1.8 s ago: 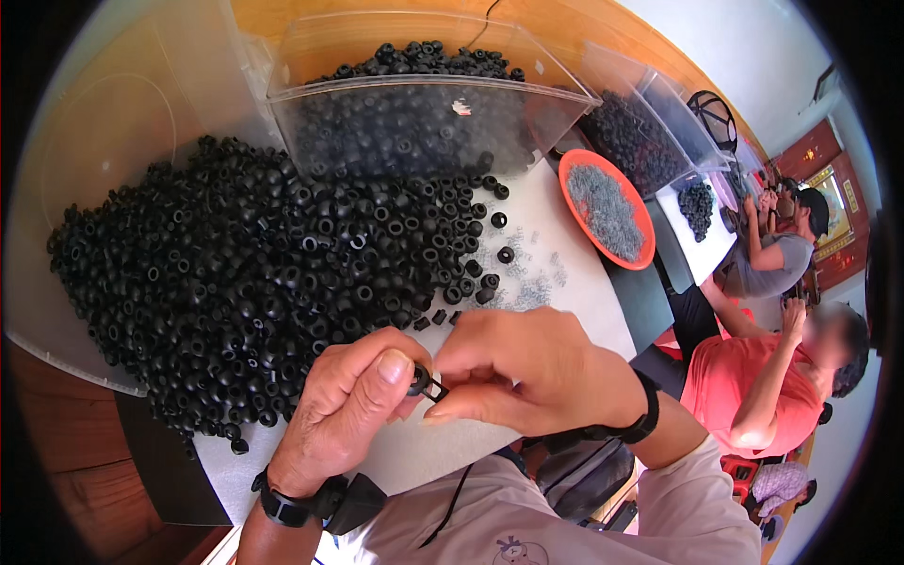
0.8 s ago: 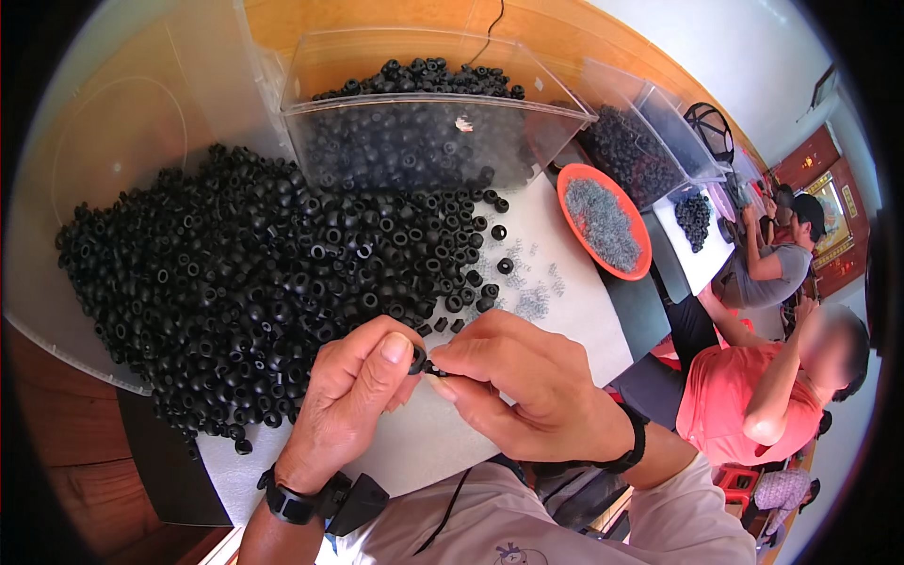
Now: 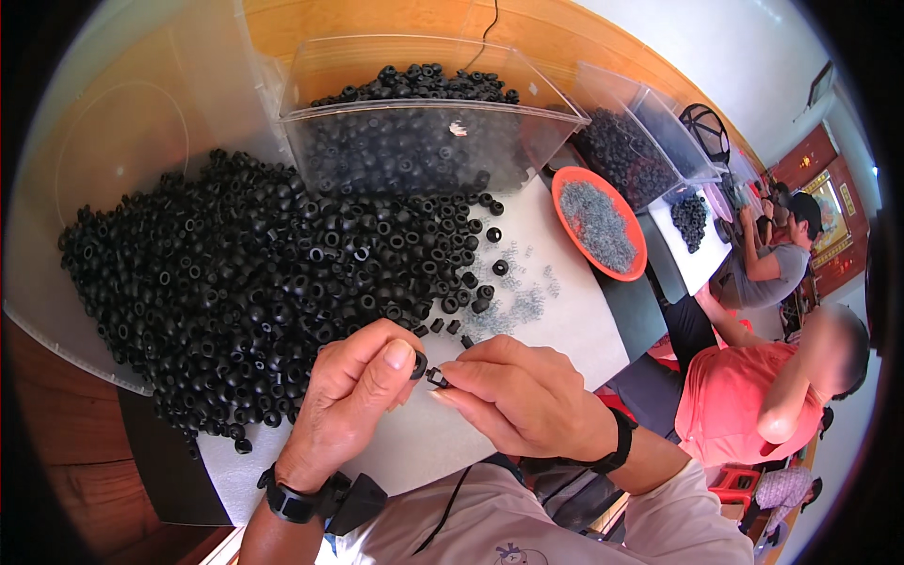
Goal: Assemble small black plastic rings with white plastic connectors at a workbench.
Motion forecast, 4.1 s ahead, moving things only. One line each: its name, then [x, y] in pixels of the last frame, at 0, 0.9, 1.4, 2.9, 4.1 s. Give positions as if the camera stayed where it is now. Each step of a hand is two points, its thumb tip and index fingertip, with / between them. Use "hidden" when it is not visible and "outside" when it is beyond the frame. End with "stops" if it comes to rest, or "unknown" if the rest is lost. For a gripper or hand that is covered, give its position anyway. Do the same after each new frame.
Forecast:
black round plastic shell: [417, 364] [429, 382] [434, 387] [403, 364] hidden
small black plastic insert: [438, 377] [443, 397] [441, 397] [411, 376] hidden
left hand: [403, 340]/[418, 366] [422, 360]/[436, 387] [424, 357]/[445, 381] [362, 314]/[399, 370] [278, 275]/[341, 321]
right hand: [443, 393]/[451, 367] [448, 412]/[438, 344] [443, 419]/[448, 369] [411, 390]/[390, 327] [476, 291]/[469, 279]

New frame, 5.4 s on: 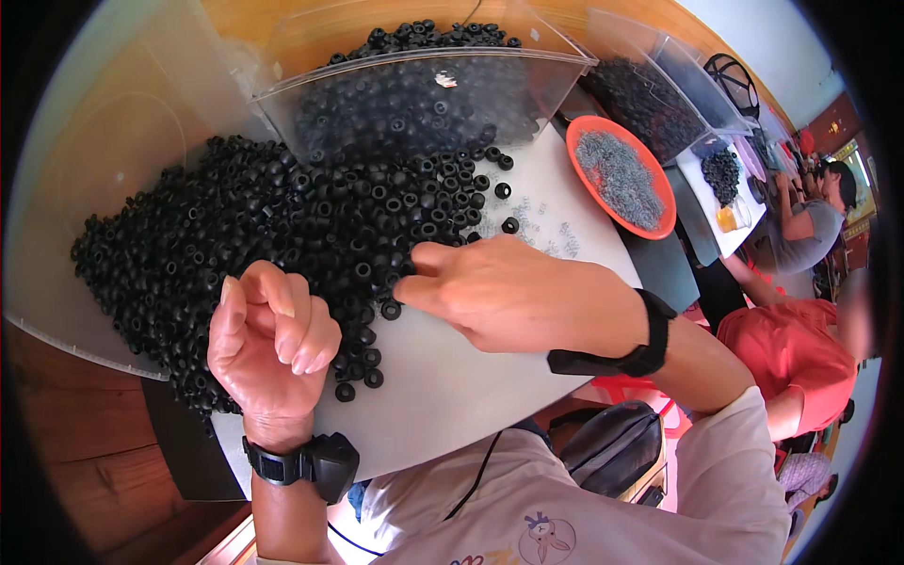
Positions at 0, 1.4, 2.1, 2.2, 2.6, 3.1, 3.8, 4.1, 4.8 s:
black round plastic shell: hidden [424, 313] [363, 308] [355, 309] [309, 285] [276, 271] [287, 266] [303, 291] [319, 278]
left hand: [220, 271]/[274, 317] [338, 307]/[353, 302] [330, 301]/[376, 288] [319, 292]/[367, 288] [268, 267]/[319, 281] [241, 260]/[285, 275] [252, 254]/[296, 267] [269, 274]/[316, 288] [283, 261]/[329, 285]
right hand: [460, 308]/[444, 295] [439, 335]/[427, 300] [383, 327]/[346, 298] [372, 327]/[342, 295] [494, 310]/[488, 297] [426, 314]/[418, 309] [437, 319]/[429, 306] [426, 333]/[420, 316] [327, 273]/[321, 273]

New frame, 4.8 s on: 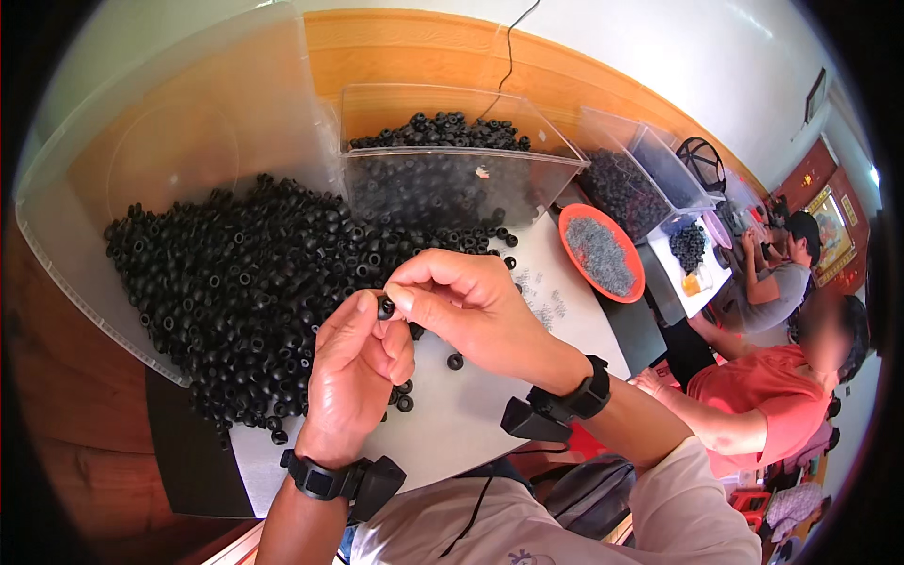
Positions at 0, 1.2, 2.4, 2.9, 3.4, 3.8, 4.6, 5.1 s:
black round plastic shell: [384, 308] [398, 312] [351, 318] [349, 316] [370, 327] [409, 335] [399, 335] [400, 334]
left hand: [355, 290]/[392, 314] [368, 290]/[400, 317] [330, 295]/[361, 308] [332, 292]/[361, 307] [348, 304]/[378, 325] [386, 309]/[417, 329] [374, 305]/[409, 335] [378, 307]/[413, 337]
right hand: [401, 301]/[392, 302] [477, 364]/[474, 355] [448, 371]/[447, 358] [456, 371]/[454, 354] [445, 361]/[451, 351] [464, 353]/[449, 340] [447, 358]/[437, 343] [447, 358]/[441, 343]

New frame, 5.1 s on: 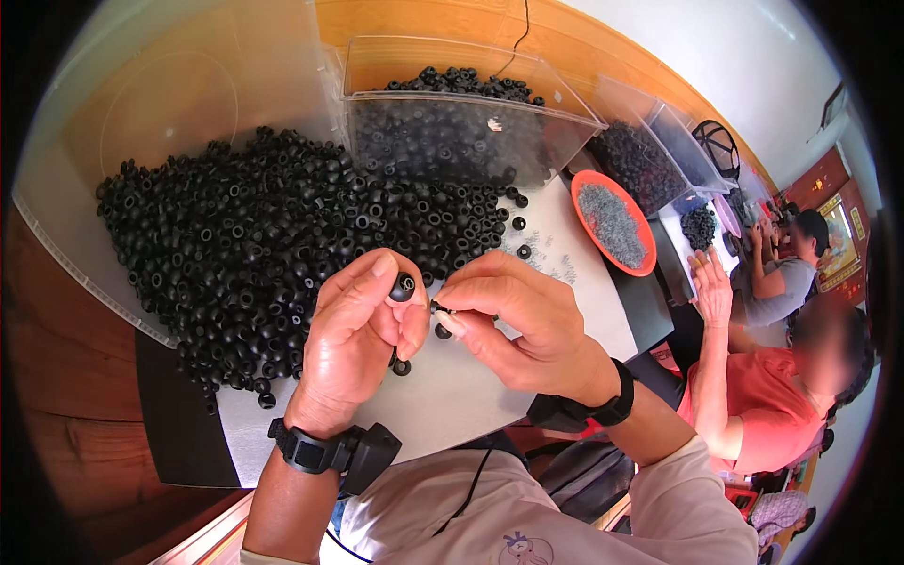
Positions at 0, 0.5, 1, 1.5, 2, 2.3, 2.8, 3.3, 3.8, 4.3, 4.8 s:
black round plastic shell: [401, 287] [409, 287] [410, 288] [412, 295] [420, 303] [422, 307] [425, 309] [432, 313] [436, 324] [436, 328] [424, 310]
small black plastic insert: [438, 307] [443, 307] [470, 284] [471, 301] [456, 310] [459, 307] [456, 308] [449, 321] [451, 330] [450, 340] [440, 326]
left hand: [378, 255]/[416, 291] [385, 251]/[424, 287] [387, 254]/[422, 288] [391, 259]/[425, 290] [402, 267]/[430, 307] [403, 267]/[431, 312] [408, 267]/[433, 319] [412, 266]/[440, 321] [419, 278]/[440, 333] [418, 280]/[440, 339] [401, 259]/[433, 320]
right hand: [452, 316]/[446, 298] [457, 318]/[449, 298] [484, 306]/[467, 276] [476, 318]/[463, 298] [470, 322]/[466, 303] [470, 322]/[465, 304] [478, 313]/[468, 301] [470, 327]/[460, 311] [473, 339]/[460, 324] [468, 349]/[459, 340] [461, 335]/[450, 322]

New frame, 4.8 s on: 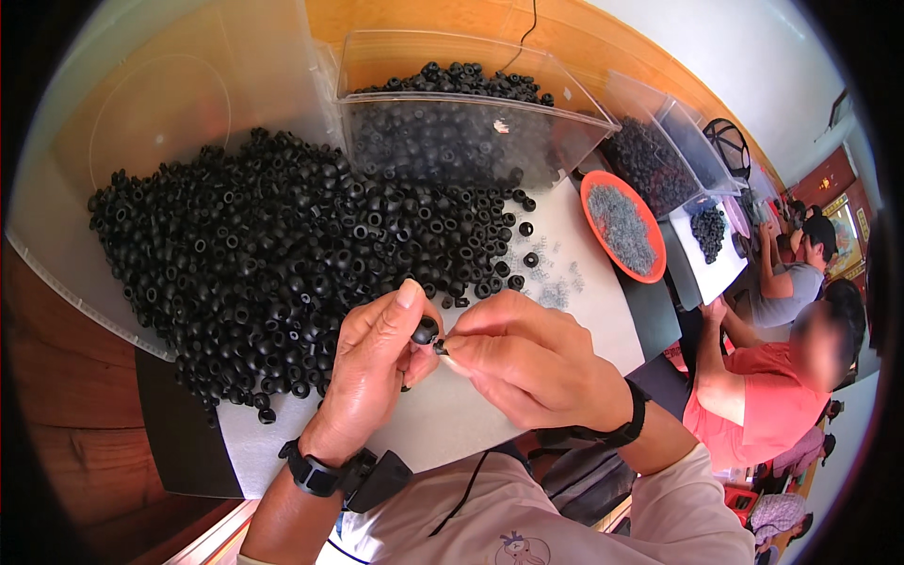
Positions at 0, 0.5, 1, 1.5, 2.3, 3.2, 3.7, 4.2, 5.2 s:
black round plastic shell: [424, 331] [431, 329] [437, 327] [437, 333] [433, 335] [433, 333] [435, 334] [436, 334] [450, 358]
small black plastic insert: [441, 347] [444, 340] [447, 343] [446, 347] [451, 337] [443, 348] [450, 341] [447, 346] [457, 369]
left hand: [399, 277]/[433, 339] [409, 284]/[446, 328] [415, 284]/[448, 326] [424, 289]/[417, 349] [418, 291]/[422, 357] [424, 286]/[413, 354] [423, 289]/[420, 353] [424, 292]/[419, 354] [442, 314]/[456, 372]
right hand: [463, 355]/[451, 346] [466, 351]/[450, 340] [477, 354]/[455, 342] [473, 351]/[461, 347] [469, 350]/[462, 336] [464, 357]/[449, 349] [471, 358]/[456, 339] [471, 356]/[450, 342] [456, 383]/[460, 341]

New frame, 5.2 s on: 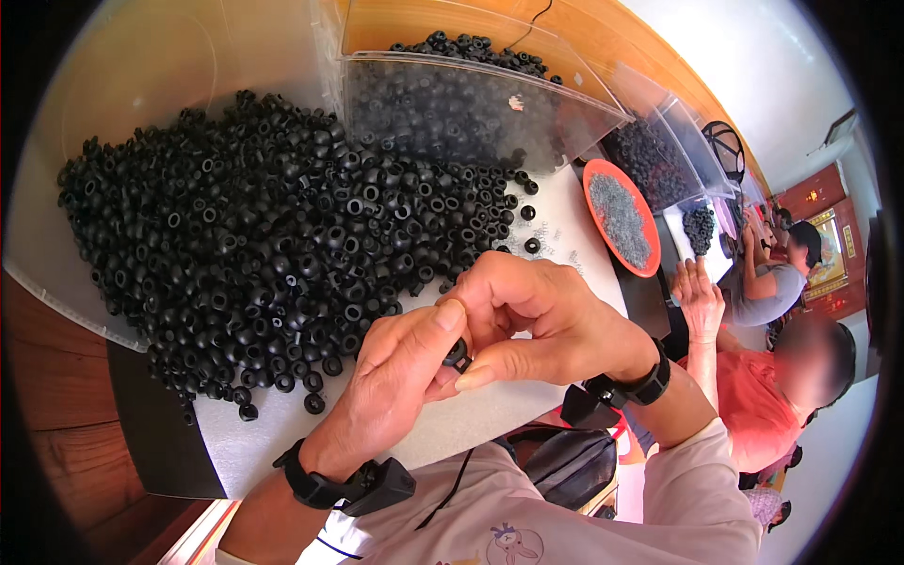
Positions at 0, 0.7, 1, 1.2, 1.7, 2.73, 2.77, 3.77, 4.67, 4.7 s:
black round plastic shell: [455, 352] [442, 323] [438, 319] [436, 317] [455, 350] [437, 338] [435, 338] [450, 330] [535, 294] [535, 294]
small black plastic insert: [465, 364] [458, 343] [457, 338] [454, 334] [474, 368] hidden hidden [456, 333] hidden hidden
left hand: [450, 304]/[459, 366] [422, 276]/[449, 334] [416, 275]/[444, 332] [418, 273]/[440, 338] [459, 304]/[457, 367] [423, 292]/[449, 345] [421, 292]/[448, 345] [422, 271]/[446, 339] [390, 345]/[423, 401] [387, 350]/[422, 404]
right hand: [464, 381]/[467, 334] [454, 362]/[474, 330] [456, 361]/[462, 324] [459, 349]/[460, 324] [472, 380]/[462, 324] [447, 359]/[427, 317] [445, 359]/[425, 317] [455, 353]/[433, 301] [428, 393]/[421, 371] [426, 396]/[423, 375]

